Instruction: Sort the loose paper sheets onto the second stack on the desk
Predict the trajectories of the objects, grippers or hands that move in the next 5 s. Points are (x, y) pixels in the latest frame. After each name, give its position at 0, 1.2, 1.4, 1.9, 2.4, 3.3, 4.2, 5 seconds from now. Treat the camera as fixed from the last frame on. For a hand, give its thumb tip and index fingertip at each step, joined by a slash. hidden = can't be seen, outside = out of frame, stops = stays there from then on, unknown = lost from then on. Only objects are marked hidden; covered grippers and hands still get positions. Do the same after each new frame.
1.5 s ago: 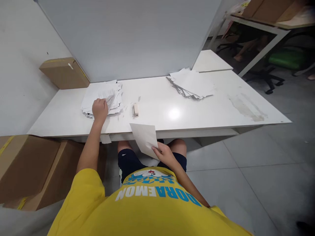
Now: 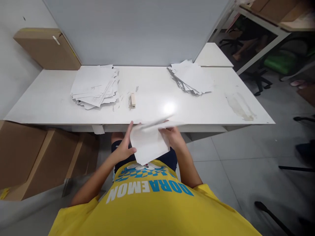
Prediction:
blank white paper sheets: (150, 141) (139, 136) (143, 125) (151, 113) (153, 110) (153, 109) (182, 102) (199, 76)
left hand: (135, 149)/(134, 122) (136, 118)/(136, 124) (134, 109)/(137, 109) (136, 103)/(137, 99) (134, 100)/(136, 99) (133, 105)/(135, 102) (134, 100)/(135, 101) (131, 101)/(133, 102)
right hand: (161, 127)/(159, 124) (150, 139)/(150, 140) (147, 133)/(148, 135) (150, 123)/(151, 124) (151, 119)/(152, 119) (150, 119)/(151, 118) (183, 110)/(185, 110) (173, 86)/(172, 89)

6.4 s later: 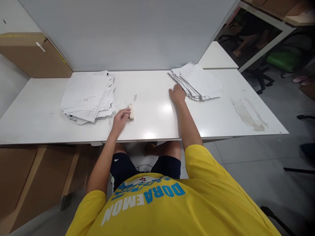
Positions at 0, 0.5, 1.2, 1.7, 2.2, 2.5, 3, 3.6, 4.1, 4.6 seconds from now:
lightly printed paper sheet: hidden (83, 96) (85, 98) (89, 96) (92, 94) (79, 88) (114, 129) (155, 137) (164, 140) (166, 142)
densely printed paper sheet: hidden hidden hidden hidden hidden hidden (86, 100) (85, 98) (86, 95) (79, 92)
left hand: (128, 114)/(131, 114) (122, 112)/(124, 109) (91, 104)/(92, 104) (98, 106)/(94, 98) (91, 102)/(92, 104) (69, 101)/(69, 97) (100, 129)/(99, 124) (95, 112)/(91, 106) (92, 112)/(92, 110) (60, 96)/(62, 95)
right hand: (171, 89)/(175, 85) (168, 102)/(174, 96) (169, 115)/(173, 107) (169, 114)/(172, 107) (170, 114)/(172, 106) (171, 113)/(170, 108) (130, 133)/(125, 129) (164, 142)/(165, 139) (171, 146)/(172, 140) (172, 148)/(172, 143)

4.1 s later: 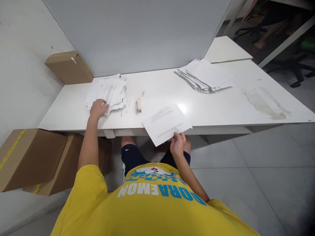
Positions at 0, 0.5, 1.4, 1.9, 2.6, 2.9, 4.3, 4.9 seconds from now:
lightly printed paper sheet: (166, 124) (168, 126) (166, 127) (173, 128) hidden hidden hidden hidden
densely printed paper sheet: (103, 91) (99, 88) (109, 86) (151, 123) (160, 126) (157, 127) (157, 121) (158, 120)
left hand: (107, 105)/(107, 104) (86, 92)/(87, 91) (103, 95)/(99, 91) (131, 114)/(128, 112) (142, 118)/(145, 117) (141, 118)/(145, 117) (138, 103)/(139, 99) (143, 119)/(144, 115)
right hand: (175, 132)/(176, 128) (176, 134)/(177, 131) (175, 133)/(176, 131) (167, 134)/(168, 132) (163, 133)/(164, 130) (163, 134)/(164, 128) (162, 127)/(167, 120) (167, 127)/(170, 118)

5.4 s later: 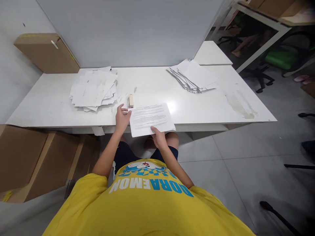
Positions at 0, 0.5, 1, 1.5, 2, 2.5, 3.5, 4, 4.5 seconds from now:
densely printed paper sheet: (151, 119) (150, 116) (150, 114) (147, 114) (148, 113) (149, 112) (179, 82) (191, 70) (194, 77)
left hand: (131, 111)/(126, 105) (130, 105)/(132, 101) (130, 105)/(132, 101) (125, 107)/(131, 101) (126, 107)/(132, 101) (128, 109)/(134, 103) (126, 109)/(132, 101) (127, 109)/(132, 101) (120, 105)/(123, 95)

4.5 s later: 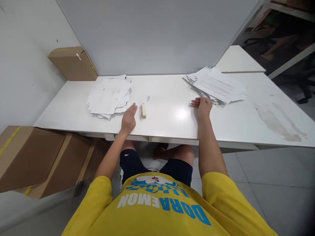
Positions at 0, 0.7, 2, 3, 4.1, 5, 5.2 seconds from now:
thick bundle of printed papers: (109, 96) (108, 95) (112, 102) (111, 99) (106, 95) (113, 143) (121, 149)
left hand: (133, 114)/(137, 103) (111, 114)/(113, 112) (99, 105)/(96, 103) (106, 99)/(102, 97) (101, 94)/(97, 89) (89, 112)/(88, 103) (106, 116)/(100, 109)
right hand: (202, 94)/(196, 99) (155, 123)/(153, 124) (125, 107)/(126, 107) (126, 101)/(125, 101) (116, 94)/(121, 87) (124, 138)/(123, 130) (134, 145)/(133, 135)

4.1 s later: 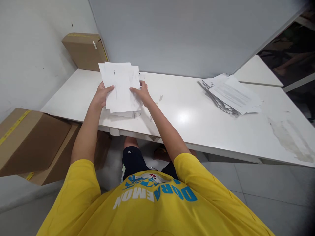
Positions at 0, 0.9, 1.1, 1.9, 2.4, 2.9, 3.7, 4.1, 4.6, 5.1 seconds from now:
thick bundle of printed papers: (121, 87) (127, 138) (134, 145) (165, 115) (170, 102) (173, 142) (167, 140) (175, 83) (168, 85) (174, 88)
left hand: (117, 85)/(112, 80) (106, 103)/(104, 93) (119, 109)/(113, 101) (157, 104)/(147, 89) (157, 116)/(154, 110) (155, 134)/(158, 130) (152, 127)/(149, 118) (163, 94)/(155, 85) (159, 91)/(153, 84) (164, 98)/(161, 90)
right hand: (131, 88)/(136, 82) (140, 135)/(137, 127) (149, 144)/(147, 133) (175, 111)/(175, 106) (192, 98)/(187, 93) (201, 84)/(182, 85) (197, 112)/(181, 112) (206, 118)/(193, 115) (205, 123)/(189, 115) (185, 117)/(185, 108)

